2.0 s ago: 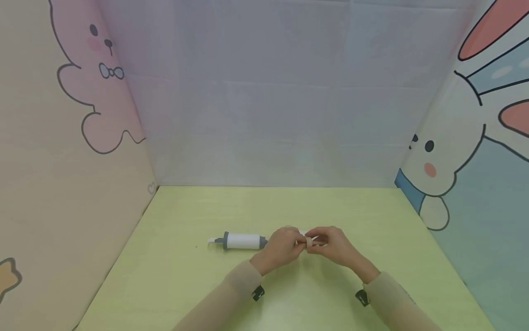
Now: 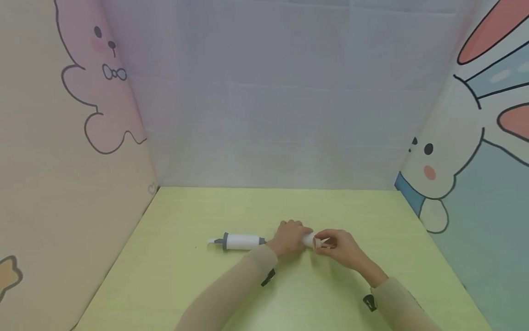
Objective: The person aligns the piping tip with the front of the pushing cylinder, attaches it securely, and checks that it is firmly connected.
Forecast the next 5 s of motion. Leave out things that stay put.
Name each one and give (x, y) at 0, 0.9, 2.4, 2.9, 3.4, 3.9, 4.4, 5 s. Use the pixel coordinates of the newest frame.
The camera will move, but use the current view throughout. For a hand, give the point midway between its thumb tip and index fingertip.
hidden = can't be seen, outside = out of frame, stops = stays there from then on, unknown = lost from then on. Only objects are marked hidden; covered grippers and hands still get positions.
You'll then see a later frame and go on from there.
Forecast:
left hand: (307, 240) (292, 228) (293, 235) stops
right hand: (314, 245) (317, 238) (314, 238) (314, 237) (312, 236) (313, 233) (311, 236) (311, 237)

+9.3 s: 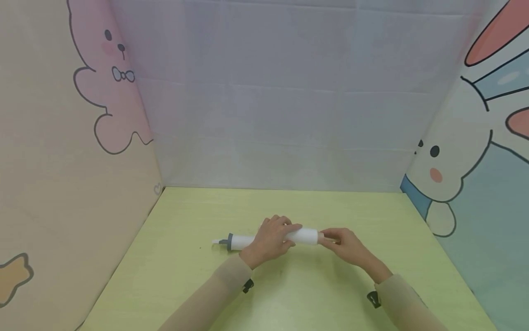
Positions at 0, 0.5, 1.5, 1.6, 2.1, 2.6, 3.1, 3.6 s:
pink piping tip: (324, 238) (323, 237) (326, 235) (326, 235) (326, 237) (329, 236) (334, 235) (337, 239)
white pushing cylinder: (301, 235) (301, 235) (303, 233) (303, 233) (303, 235) (306, 234) (312, 232) (315, 237)
left hand: (297, 235) (297, 235) (299, 233) (300, 233) (300, 236) (302, 234) (308, 232) (311, 236)
right hand: (316, 238) (317, 239) (317, 236) (318, 237) (318, 239) (320, 238) (324, 236) (327, 240)

